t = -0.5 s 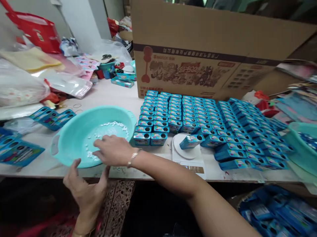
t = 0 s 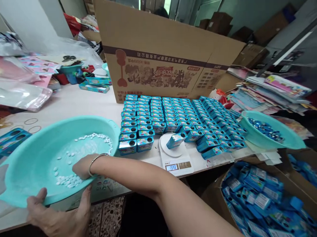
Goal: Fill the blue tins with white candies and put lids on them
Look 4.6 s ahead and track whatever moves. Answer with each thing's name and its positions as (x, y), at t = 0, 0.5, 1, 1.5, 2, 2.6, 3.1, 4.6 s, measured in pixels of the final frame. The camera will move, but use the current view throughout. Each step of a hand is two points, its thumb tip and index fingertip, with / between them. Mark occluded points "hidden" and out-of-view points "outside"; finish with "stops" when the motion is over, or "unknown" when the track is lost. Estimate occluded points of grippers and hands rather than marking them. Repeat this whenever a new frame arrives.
blue candy tin: (176, 140) (176, 140) (178, 140) (177, 140) (181, 140) (179, 139) (164, 155) hidden
blue candy tin: (14, 143) (14, 143) (14, 143) (14, 143) (14, 143) (14, 143) (14, 143) outside
handful of white candies: hidden (104, 137) (220, 151) (212, 154) (213, 154) (204, 144) (212, 147) hidden

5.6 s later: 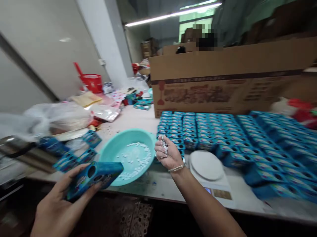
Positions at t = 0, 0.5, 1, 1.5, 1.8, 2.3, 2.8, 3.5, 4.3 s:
blue candy tin: (95, 179) (219, 160) (225, 158) (220, 157) stops
handful of white candies: (163, 145) (289, 186) (267, 165) (253, 156) (245, 152) (239, 150) (251, 148) (280, 175) (243, 150)
left hand: (97, 178)/(88, 166) (216, 164)/(222, 156) (213, 157)/(204, 138) (223, 163)/(217, 145) (230, 166)/(224, 154) (227, 164)/(225, 156) (230, 166)/(224, 154) (219, 160)/(214, 145) (226, 166)/(222, 151)
right hand: (162, 137)/(163, 139) (287, 174)/(289, 180) (265, 152)/(268, 157) (251, 142)/(254, 148) (246, 139)/(245, 145) (243, 136)/(240, 143) (247, 138)/(249, 145) (277, 162)/(283, 170) (248, 136)/(242, 146)

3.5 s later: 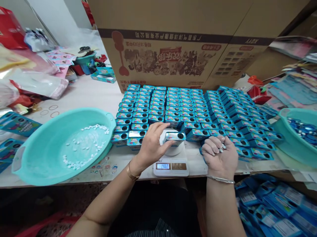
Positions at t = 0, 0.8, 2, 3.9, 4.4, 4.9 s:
blue candy tin: (175, 138) (177, 136) (176, 137) (118, 150) stops
blue candy tin: (24, 126) (24, 126) (24, 126) (24, 126) (9, 152) (135, 138)
handful of white candies: (222, 147) (197, 128) (230, 152) hidden hidden (199, 148)
left hand: (174, 140)/(172, 125) (183, 143)/(181, 129) (179, 143)/(179, 127) (112, 158)/(106, 140) (12, 152)/(4, 144) (132, 140)/(133, 127)
right hand: (222, 136)/(225, 143) (205, 113)/(198, 123) (233, 141)/(234, 148) unknown

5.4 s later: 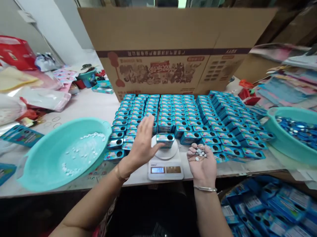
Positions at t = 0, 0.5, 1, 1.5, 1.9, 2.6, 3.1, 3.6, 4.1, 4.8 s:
handful of white candies: (200, 154) (199, 145) (184, 133) (175, 130) hidden hidden hidden hidden hidden hidden
left hand: (161, 144)/(155, 121) (136, 154)/(129, 140) (165, 145)/(161, 129) (173, 142)/(172, 135) (173, 143)/(171, 134) (134, 161)/(131, 151) (155, 149)/(155, 137) (171, 145)/(172, 136) (141, 175)/(137, 162) (68, 181)/(13, 189)
right hand: (203, 145)/(202, 150) (197, 135)/(197, 140) (186, 121)/(186, 128) (180, 119)/(179, 121) (182, 117)/(183, 124) (210, 146)/(209, 148) (187, 137)/(184, 140) (185, 134)/(184, 134) (74, 159)/(78, 154) (60, 180)/(65, 179)

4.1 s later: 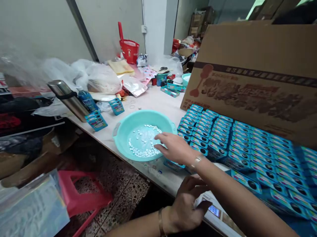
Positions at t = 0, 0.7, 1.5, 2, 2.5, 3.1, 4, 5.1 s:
blue candy tin: hidden hidden (248, 184) (259, 185) (256, 185) (256, 184) (256, 184) (253, 183)
handful of white candies: hidden hidden (196, 138) (304, 200) (297, 195) (297, 193) hidden hidden
left hand: (210, 206)/(214, 190) (141, 158)/(119, 144) (158, 172)/(146, 154) (251, 192)/(252, 172) (257, 194)/(256, 182) (259, 197)/(256, 179) (258, 197)/(256, 174) (254, 195)/(250, 173)
right hand: (155, 146)/(155, 142) (128, 150)/(130, 151) (200, 126)/(199, 128) outside/(310, 191) outside/(301, 183) outside/(302, 182) outside/(296, 181) (263, 179)/(254, 179)

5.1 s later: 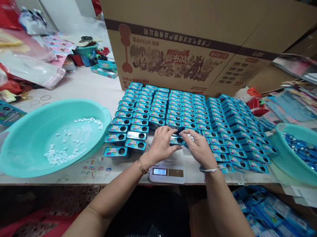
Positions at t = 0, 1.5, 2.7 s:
right hand: (181, 134)/(179, 136) (182, 137)/(178, 136) (215, 153)/(214, 156)

